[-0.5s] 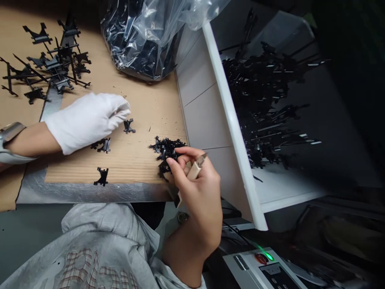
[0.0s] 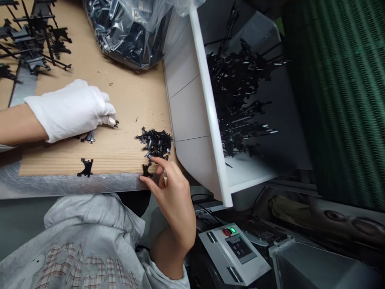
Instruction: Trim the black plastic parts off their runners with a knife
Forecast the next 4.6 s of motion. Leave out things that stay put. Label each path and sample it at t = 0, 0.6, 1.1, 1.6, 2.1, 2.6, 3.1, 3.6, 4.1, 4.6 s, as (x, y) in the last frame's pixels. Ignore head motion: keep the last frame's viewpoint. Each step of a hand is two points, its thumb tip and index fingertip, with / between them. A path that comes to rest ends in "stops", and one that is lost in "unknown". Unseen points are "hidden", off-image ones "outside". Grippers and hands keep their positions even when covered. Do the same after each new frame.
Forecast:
craft knife with cream handle: (165, 177) (134, 175) (126, 141) (114, 133) (115, 136) (114, 134) (111, 135) (111, 137) (111, 134) (125, 130)
small black plastic part: (114, 124) (118, 137) (116, 135) (106, 126) (106, 128) (105, 125) (103, 127) (101, 127) (102, 128) (104, 132)
left hand: (105, 113)/(108, 124) (122, 132)/(110, 158) (114, 130)/(103, 154) (107, 121)/(98, 144) (110, 125)/(97, 150) (108, 117)/(95, 153) (106, 117)/(99, 148) (107, 126)/(95, 146) (105, 123)/(88, 156) (106, 120)/(92, 154)
right hand: (145, 174)/(147, 159) (129, 177)/(125, 190) (126, 141)/(116, 139) (93, 132)/(114, 148) (103, 134)/(112, 149) (114, 139)/(103, 109) (110, 142)/(99, 109) (111, 143)/(98, 116) (114, 139)/(102, 114) (107, 128)/(105, 126)

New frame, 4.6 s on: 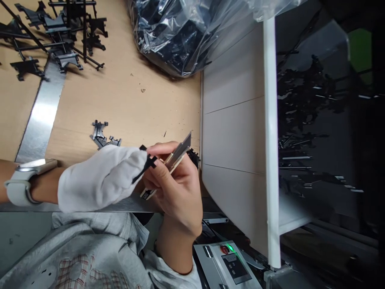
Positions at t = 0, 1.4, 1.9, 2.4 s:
craft knife with cream handle: (169, 164) (217, 169) (230, 180) (223, 195)
small black plastic part: (99, 128) hidden hidden (123, 116)
right hand: (146, 157)/(140, 151) (198, 157)/(194, 160) (207, 162)/(210, 154) (191, 175)/(203, 155)

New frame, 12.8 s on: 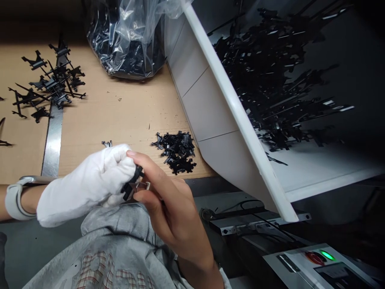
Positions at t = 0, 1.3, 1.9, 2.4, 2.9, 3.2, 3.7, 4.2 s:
craft knife with cream handle: (143, 186) (140, 185) (146, 194) (146, 191) (149, 188) (170, 178) (153, 173) (140, 161)
small black plastic part: (132, 182) (128, 179) (129, 190) (129, 187) (129, 188) (132, 174) (132, 169) (129, 168)
left hand: (142, 167)/(127, 179) (141, 162)/(119, 177) (138, 155)/(125, 171) unknown
right hand: (130, 193)/(121, 155) (131, 194)/(119, 148) (130, 209)/(116, 158) (133, 205)/(118, 163) (134, 196)/(119, 165) (176, 173)/(150, 159) (138, 177)/(145, 173) (115, 191)/(121, 146)

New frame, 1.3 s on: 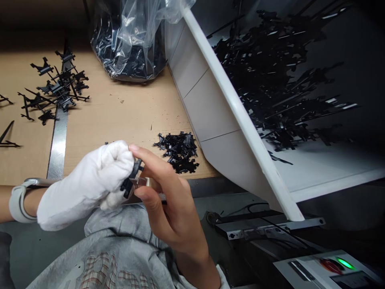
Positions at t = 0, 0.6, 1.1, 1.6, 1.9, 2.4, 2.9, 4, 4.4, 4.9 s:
craft knife with cream handle: (143, 182) (149, 190) (148, 188) (152, 185) (172, 176) (155, 171) (143, 160) (145, 165) (143, 162) (141, 159)
small black plastic part: (131, 177) (132, 187) (132, 184) (133, 186) (135, 172) (135, 168) (132, 166) (136, 170) (134, 167) (133, 163)
left hand: (143, 160)/(122, 176) (140, 154)/(129, 170) unknown
right hand: (134, 191)/(123, 147) (134, 205)/(120, 156) (136, 201)/(122, 160) (137, 193)/(123, 163) (178, 170)/(153, 158) (140, 176)/(147, 172) (119, 188)/(124, 146) (124, 183)/(125, 153) (130, 181)/(125, 151) (128, 174)/(126, 161)

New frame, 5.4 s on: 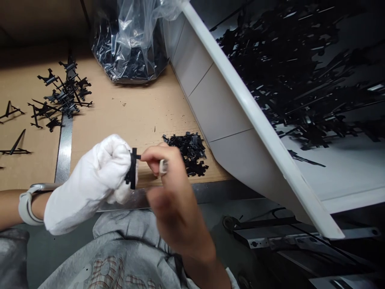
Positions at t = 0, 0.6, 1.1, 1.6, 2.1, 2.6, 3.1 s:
craft knife with cream handle: (163, 167) (154, 169) (208, 155) (173, 166) (163, 151) (162, 154) (146, 177)
small black plastic part: (108, 150) (108, 150) (108, 150) (92, 159) (118, 148) (122, 146) (114, 173)
left hand: (144, 161)/(120, 167) (145, 168)/(120, 176) unknown
right hand: (143, 194)/(133, 167) (135, 171)/(139, 165) (185, 148)/(189, 154) (152, 157)/(155, 149) (146, 149)/(148, 136) (139, 148)/(143, 150) (149, 178)/(133, 182)

